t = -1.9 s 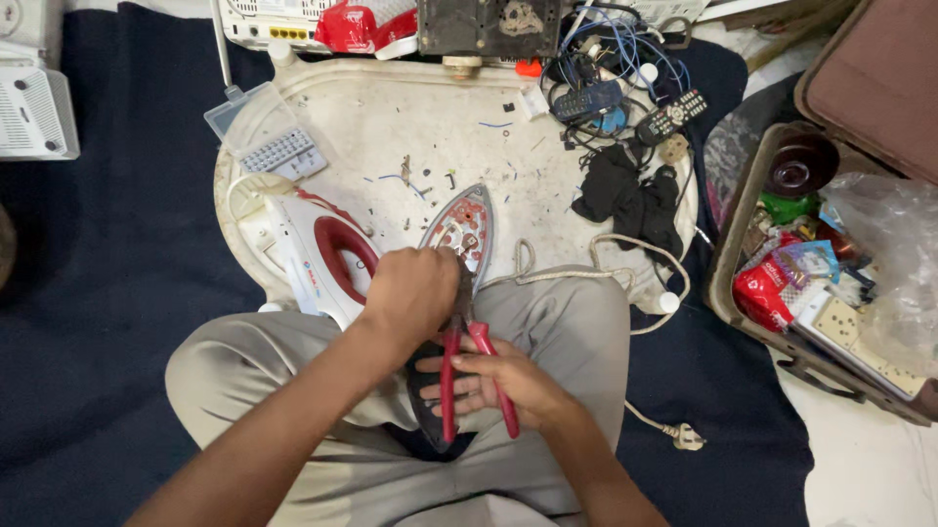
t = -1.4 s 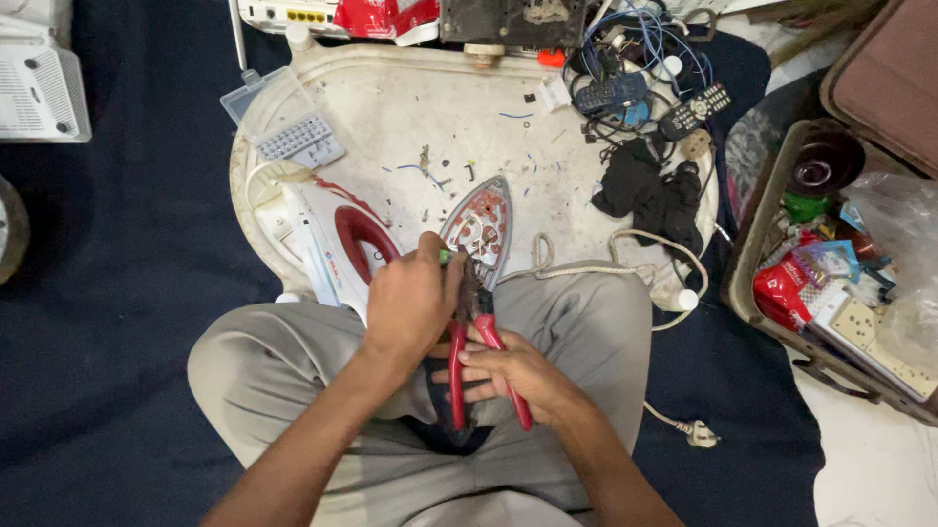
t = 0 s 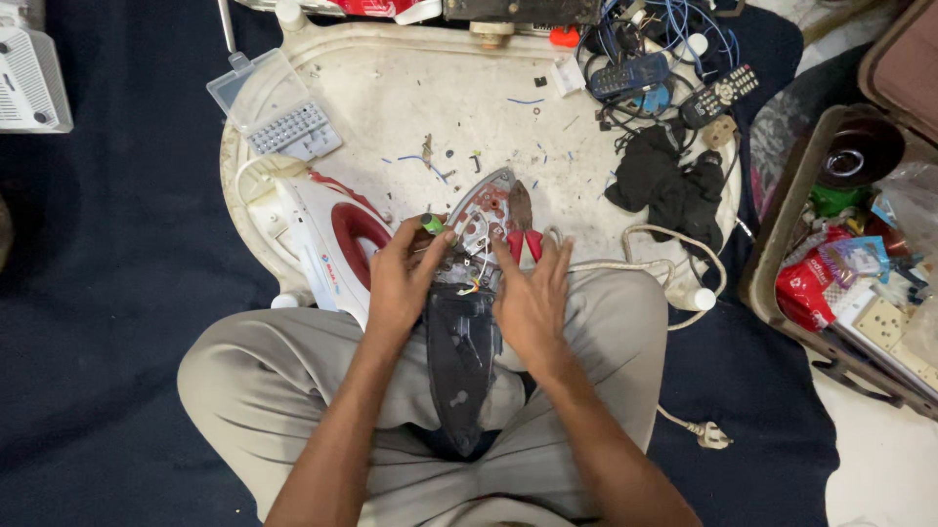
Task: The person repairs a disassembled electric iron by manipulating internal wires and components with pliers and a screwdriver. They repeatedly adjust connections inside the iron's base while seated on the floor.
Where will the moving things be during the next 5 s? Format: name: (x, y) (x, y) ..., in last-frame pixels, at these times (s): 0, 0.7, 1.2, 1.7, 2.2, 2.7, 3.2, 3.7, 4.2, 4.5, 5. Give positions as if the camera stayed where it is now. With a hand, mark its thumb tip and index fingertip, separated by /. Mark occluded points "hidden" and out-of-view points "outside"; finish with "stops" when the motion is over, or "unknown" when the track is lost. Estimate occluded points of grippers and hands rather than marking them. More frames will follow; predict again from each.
green-handled screwdriver: (435, 228) (430, 230) (440, 240) (438, 241) (440, 241) (451, 251) (459, 256) (457, 257) (463, 260) (470, 259) (482, 238)
left hand: (446, 237)/(438, 224) (444, 238)/(432, 231) (453, 247)/(440, 230) (451, 248)/(440, 230) (450, 249)/(440, 232) (463, 260)/(448, 237) (469, 268)/(454, 243) (467, 267)/(453, 242) (470, 270)/(456, 249) (474, 271)/(462, 246) (488, 250)/(478, 226)
right hand: (506, 283)/(495, 236) (484, 286)/(482, 265) (477, 271)/(484, 259) (477, 269)/(486, 258) (483, 272)/(486, 253) (481, 271)/(482, 252) (477, 270)/(480, 254) (478, 272)/(480, 255) (473, 274)/(480, 257) (474, 273)/(483, 257) (477, 272)/(486, 251)

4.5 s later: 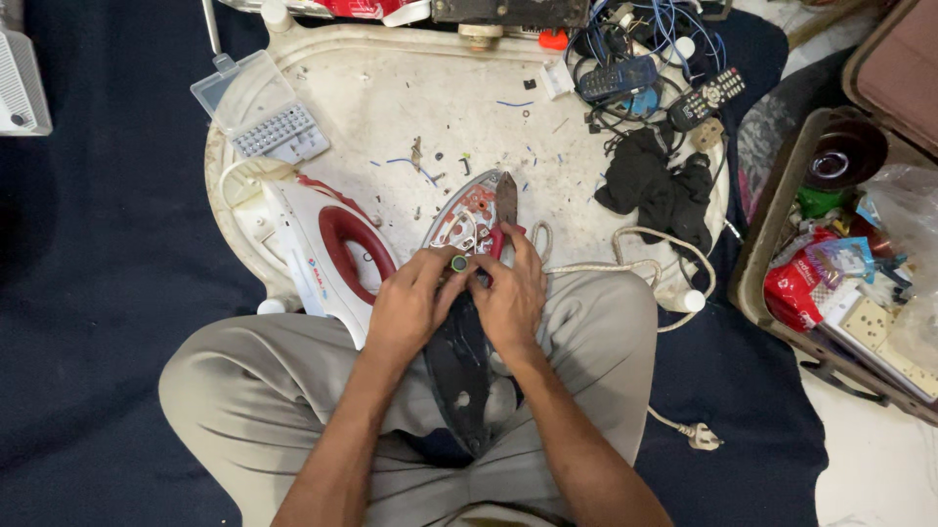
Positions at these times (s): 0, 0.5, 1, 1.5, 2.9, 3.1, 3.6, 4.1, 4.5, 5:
green-handled screwdriver: (460, 263) (473, 242) hidden hidden hidden hidden hidden hidden hidden hidden
left hand: (464, 275)/(453, 250) (479, 254)/(468, 229) (471, 241)/(470, 226) (466, 260)/(460, 256) (472, 277)/(467, 273) (470, 282)/(462, 271) (471, 279)/(463, 274) (473, 279)/(465, 269) (486, 266)/(484, 253) (470, 260)/(467, 253)
right hand: (465, 277)/(474, 260) (468, 275)/(477, 254) (470, 279)/(478, 253) (477, 283)/(479, 258) (473, 284)/(480, 255) (474, 286)/(480, 255) (473, 286)/(477, 259) (469, 284)/(481, 251) (472, 288)/(489, 239) (474, 277)/(481, 261)

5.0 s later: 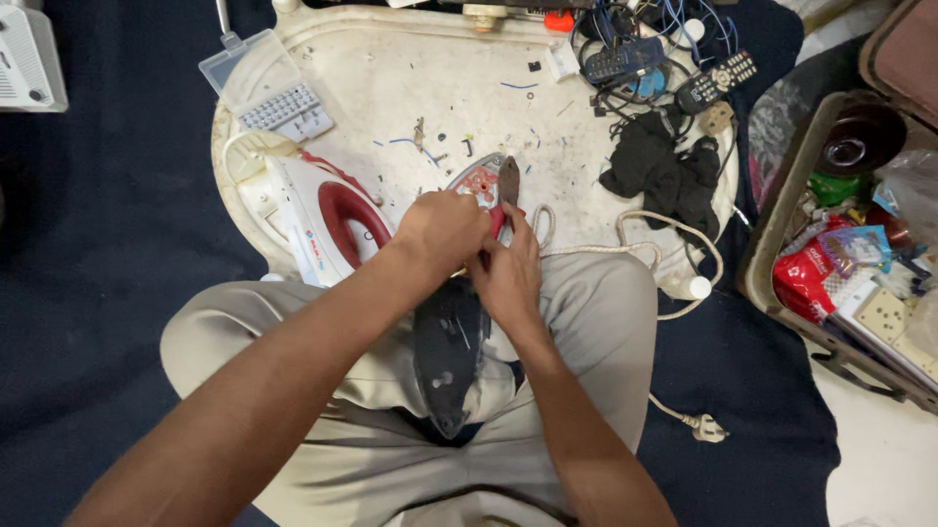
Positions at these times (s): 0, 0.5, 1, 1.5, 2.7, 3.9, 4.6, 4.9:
left hand: (465, 239)/(462, 232) (457, 244)/(450, 241) (458, 243)/(451, 241) (465, 249)/(460, 247) (458, 249)/(456, 243) (466, 254)/(461, 256) (456, 245)/(454, 237) (460, 249)/(458, 250)

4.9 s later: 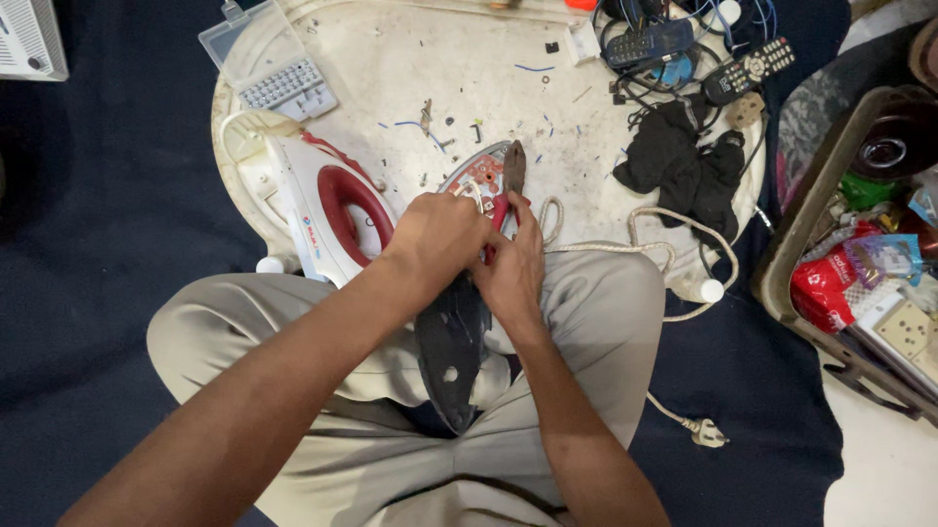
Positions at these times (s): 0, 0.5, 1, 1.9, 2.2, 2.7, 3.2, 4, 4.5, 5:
left hand: (466, 240)/(463, 241) (469, 246)/(465, 244) (463, 245)/(456, 244) (461, 244)/(452, 244) (461, 248)/(456, 250) (466, 248)/(462, 247) (473, 256)/(465, 255) (487, 246)/(479, 243) (480, 232)/(476, 223) (496, 254)/(487, 250)
right hand: (465, 258)/(477, 227) (470, 258)/(478, 231) (472, 257)/(474, 232) (471, 260)/(474, 236) (476, 260)/(474, 236) (469, 259)/(474, 233) (461, 260)/(477, 225) (463, 238)/(511, 189) (468, 239)/(481, 213) (460, 245)/(502, 197)

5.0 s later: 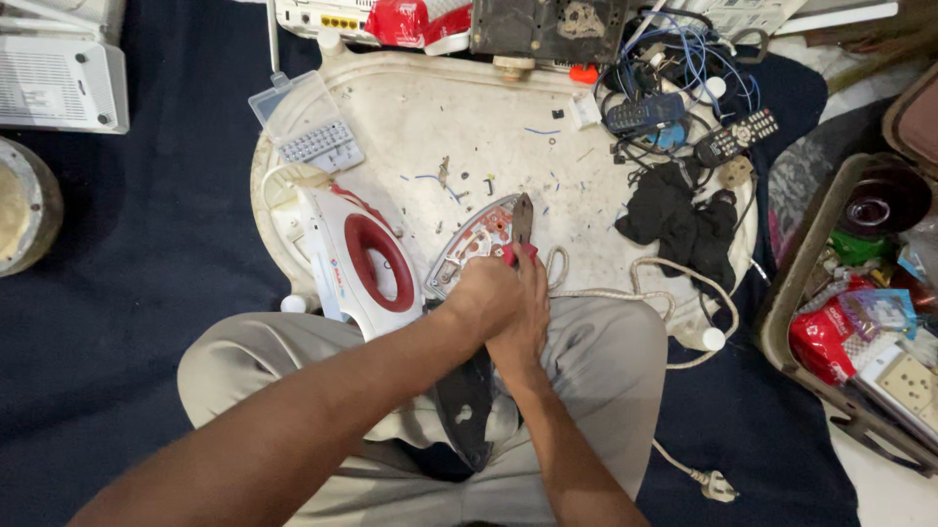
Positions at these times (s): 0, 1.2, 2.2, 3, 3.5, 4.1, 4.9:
left hand: (507, 301)/(500, 298) (502, 287)/(499, 282) (497, 279)/(487, 282) (491, 287)/(486, 283) (490, 287)/(480, 259) (483, 285)/(475, 277) (479, 288)/(474, 271)
right hand: (474, 291)/(514, 249) (472, 295)/(508, 254) (485, 295)/(498, 266) (487, 290)/(512, 254) (494, 292)/(495, 271) (488, 295)/(494, 285) (485, 286)/(491, 263)

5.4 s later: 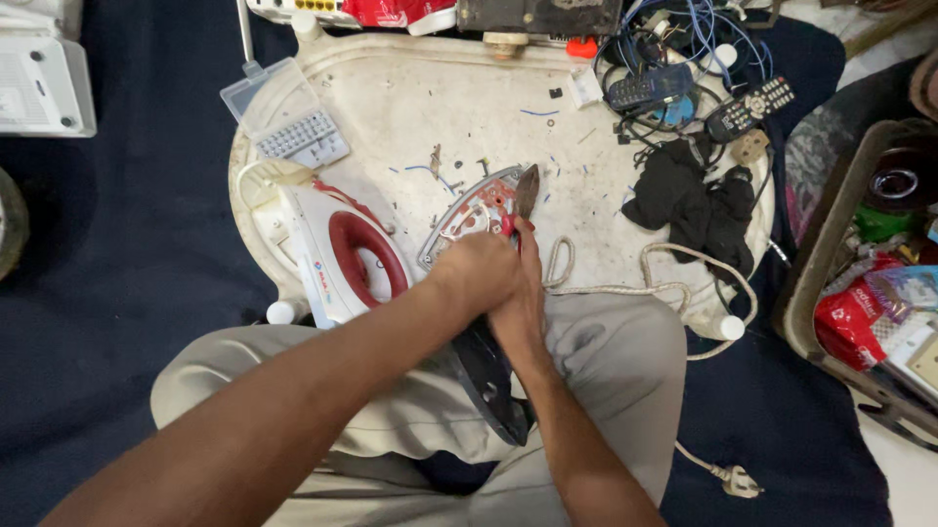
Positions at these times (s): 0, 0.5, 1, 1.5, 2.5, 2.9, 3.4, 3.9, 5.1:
red-handled pliers: (519, 215) (522, 223) (522, 220) (521, 212) (517, 218) (520, 220) (516, 220) (529, 237) (529, 231)
left hand: (497, 275)/(493, 266) (482, 253)/(481, 244) (505, 262)/(499, 258) (502, 270)/(495, 261) (487, 267)/(480, 265) (464, 267)/(458, 261) (483, 267)/(479, 268) (482, 266)/(474, 264) (489, 267)/(482, 259)
right hand: (477, 261)/(522, 219) (480, 275)/(487, 255) (478, 259)/(509, 229) (483, 258)/(516, 222) (470, 271)/(507, 230) (474, 269)/(483, 245) (486, 262)/(521, 231) (491, 265)/(516, 244) (476, 269)/(493, 251)

